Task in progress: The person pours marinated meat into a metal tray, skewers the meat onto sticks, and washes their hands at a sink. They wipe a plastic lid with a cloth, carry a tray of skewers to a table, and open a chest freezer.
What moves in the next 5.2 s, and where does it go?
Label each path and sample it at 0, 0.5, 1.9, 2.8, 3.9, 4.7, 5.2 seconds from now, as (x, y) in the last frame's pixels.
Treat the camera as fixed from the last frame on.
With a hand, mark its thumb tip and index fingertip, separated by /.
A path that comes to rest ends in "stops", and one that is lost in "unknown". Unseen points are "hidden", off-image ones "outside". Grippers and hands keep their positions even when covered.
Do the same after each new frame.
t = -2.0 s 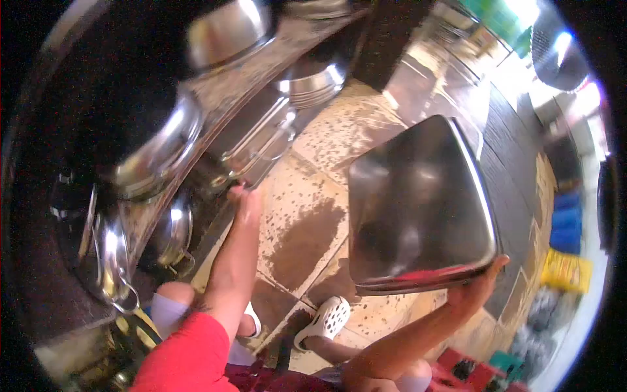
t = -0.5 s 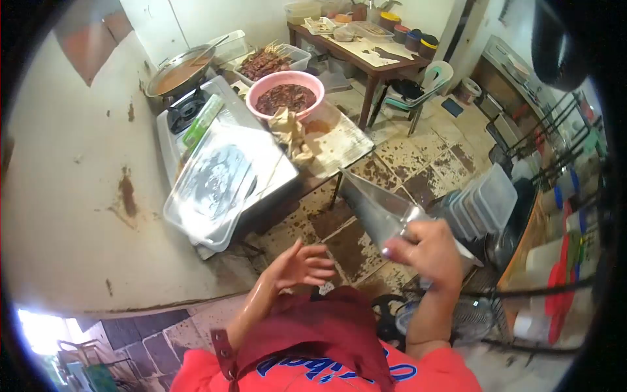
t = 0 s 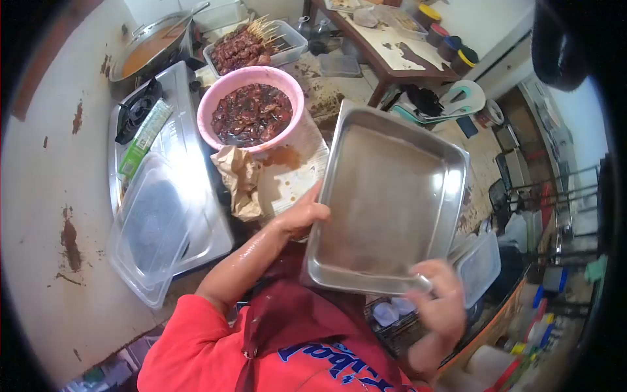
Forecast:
rectangular metal tray: (385, 199) (324, 193) (332, 176) (308, 153) stops
pink plastic basin: (251, 110) (251, 110) (345, 79) (348, 90) (369, 49) (413, 50) (404, 29)
marinated meat pieces: (252, 115) (252, 115) (324, 92) (315, 147) (303, 158) stops
left hand: (328, 218)/(342, 186) (312, 272)/(288, 249) (358, 205)/(345, 206) (328, 189)/(318, 188) (345, 208)/(338, 208) (369, 225)/(365, 229) (317, 55)/(312, 59)
right hand: (407, 290)/(417, 274) (391, 113)/(381, 115) (370, 61)/(362, 55) (345, 63)/(346, 60) (355, 48)/(354, 44) (427, 72)/(426, 70) (377, 35)/(375, 35)

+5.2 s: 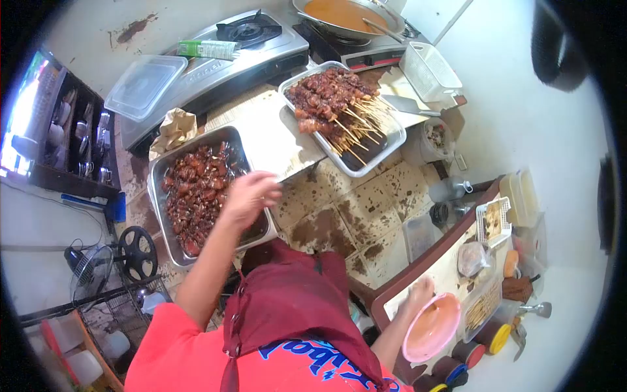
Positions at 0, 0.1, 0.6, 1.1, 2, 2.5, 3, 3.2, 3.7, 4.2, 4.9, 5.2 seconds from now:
marinated meat pieces: (201, 194) (201, 194) (201, 194) (201, 194) (201, 194) (208, 207) (206, 191) (207, 191) (205, 205) (211, 190) stops
meat skewer: hidden hidden (315, 110) (218, 154) (172, 194) stops
meat skewer: hidden hidden (354, 89) (263, 123) (176, 190) stops
meat skewer: hidden hidden hidden hidden hidden hidden hidden hidden hidden (326, 104) (214, 144) (177, 187)
meat skewer: hidden hidden hidden hidden hidden hidden hidden hidden hidden (335, 103) (231, 142) (195, 183)
left hand: (274, 181)/(276, 177) (323, 158)/(325, 162) (350, 118)/(350, 123) (238, 193)/(239, 195) (180, 224)/(176, 224) (191, 187)/(181, 171) (222, 229)/(206, 207) (221, 222)/(204, 199) (206, 170)/(191, 153) (267, 144)/(263, 139) (246, 175)/(246, 179) (190, 217)/(191, 222)
right hand: (421, 279)/(424, 276) (411, 210)/(412, 205) (373, 112)/(372, 115) (292, 173)/(292, 174) (180, 224)/(183, 225) (198, 185)/(190, 171) (224, 225)/(219, 200) (228, 216)/(221, 194) (216, 193)/(214, 174) (350, 119)/(355, 120) (251, 186)/(252, 184) (203, 220)/(208, 219)

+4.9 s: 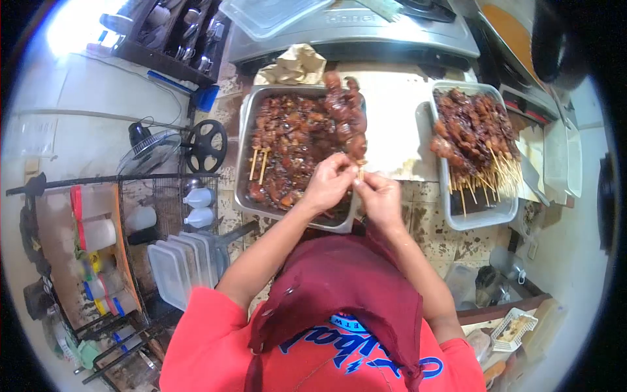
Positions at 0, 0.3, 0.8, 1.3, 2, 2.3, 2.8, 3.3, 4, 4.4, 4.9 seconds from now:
meat skewer: (337, 113) (277, 128) (280, 125) (282, 123) hidden hidden hidden (282, 128) stops
meat skewer: (356, 118) (298, 133) (295, 127) (293, 125) hidden hidden hidden (293, 128) stops
meat skewer: hidden hidden hidden hidden hidden hidden (483, 127) (448, 125) (309, 126) stops
meat skewer: hidden hidden hidden hidden hidden hidden (495, 129) (473, 121) (322, 134) stops
left hand: (356, 169)/(353, 173) (274, 167)/(273, 171) (269, 162)/(267, 163) (271, 164)/(270, 166) (296, 131)/(295, 107) (295, 120)/(291, 99) (299, 151)/(291, 124) (266, 167)/(264, 158) (298, 164)/(299, 168) (299, 161)/(298, 166) (324, 137)/(316, 110)
right hand: (355, 182)/(356, 178) (286, 179)/(292, 179) (279, 172)/(287, 171) (278, 170)/(284, 168) (470, 158)/(473, 151) (482, 184)/(484, 185) (509, 174)/(508, 167) (468, 178)/(472, 181) (300, 176)/(306, 173) (301, 171)/(307, 172) (490, 170)/(495, 163)

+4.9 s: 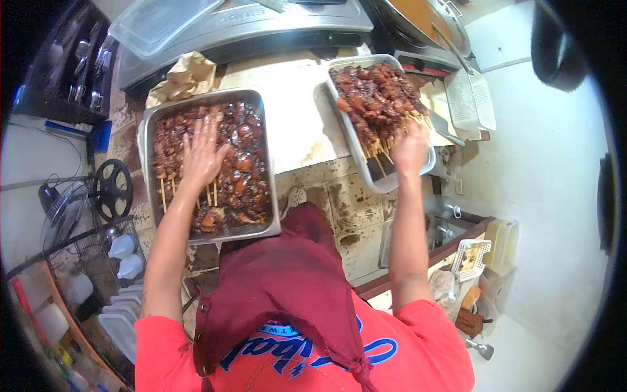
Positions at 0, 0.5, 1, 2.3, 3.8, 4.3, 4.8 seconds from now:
pair of meat skewers: (392, 100) (392, 101) (223, 135) (248, 135) hidden hidden hidden
meat skewer: hidden hidden hidden (398, 93) (196, 152) stops
meat skewer: hidden hidden hidden (404, 91) (202, 151) (202, 150) (216, 143)
meat skewer: hidden hidden hidden (408, 91) (223, 137) (239, 141) (238, 139)
left hand: (226, 145)/(213, 119) (245, 150)/(242, 140) (241, 172)/(243, 173) (309, 157)/(305, 152) (206, 205)/(207, 206) (211, 195)/(211, 198) (212, 199)/(214, 198)
right hand: (402, 130)/(405, 123) (423, 133)/(424, 134) (241, 182)/(245, 180) (419, 125)/(417, 125) (235, 193)/(239, 194) (238, 195)/(245, 197) (235, 200)/(237, 199)

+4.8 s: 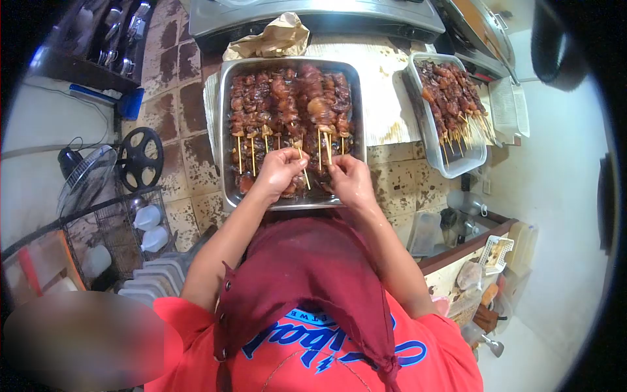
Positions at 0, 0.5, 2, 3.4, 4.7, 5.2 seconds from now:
meat skewer: (316, 106) (333, 105) hidden hidden hidden hidden
pair of meat skewers: hidden hidden (470, 91) (245, 108) (239, 106) (239, 106)
left hand: (306, 162)/(307, 162) (337, 143)/(333, 152) (439, 123)/(436, 111) (242, 142)/(240, 146) (397, 118)/(389, 92) (403, 138)/(397, 125)
right hand: (331, 166)/(331, 165) (355, 168)/(356, 168) (494, 128)/(493, 127) (254, 152)/(259, 150) (469, 143)/(469, 140) (467, 153)/(467, 152)

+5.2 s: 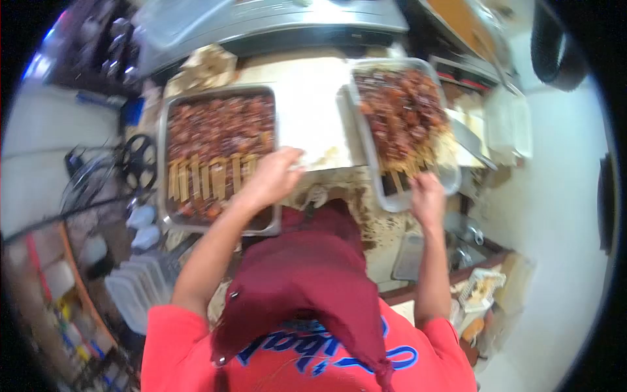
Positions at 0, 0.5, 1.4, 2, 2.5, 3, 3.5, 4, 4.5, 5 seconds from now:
meat skewer: (392, 127) (209, 139) (196, 134) stops
meat skewer: (405, 127) (227, 134) (218, 131) (213, 132) (217, 137) (215, 134) stops
meat skewer: hidden hidden hidden hidden hidden hidden hidden (387, 123) (289, 123) (208, 138)
meat skewer: hidden hidden hidden hidden hidden hidden hidden (396, 124) (303, 118) (221, 137)
left hand: (302, 169)/(302, 154) (209, 180)/(213, 181) (189, 170)/(187, 173) (186, 167)/(185, 171) (187, 167)/(186, 169) (180, 164)/(181, 166) (209, 122)/(191, 104) (317, 142)/(311, 117) (298, 184)/(303, 184) (207, 171)/(206, 175)
right hand: (415, 182)/(416, 181) (210, 193)/(214, 193) (205, 184)/(212, 187) (200, 182)/(206, 184) (199, 183)/(205, 188) (192, 183)/(201, 185) (415, 165)/(418, 164) (397, 177)/(400, 180) (302, 192)/(303, 188) (218, 183)/(221, 186)

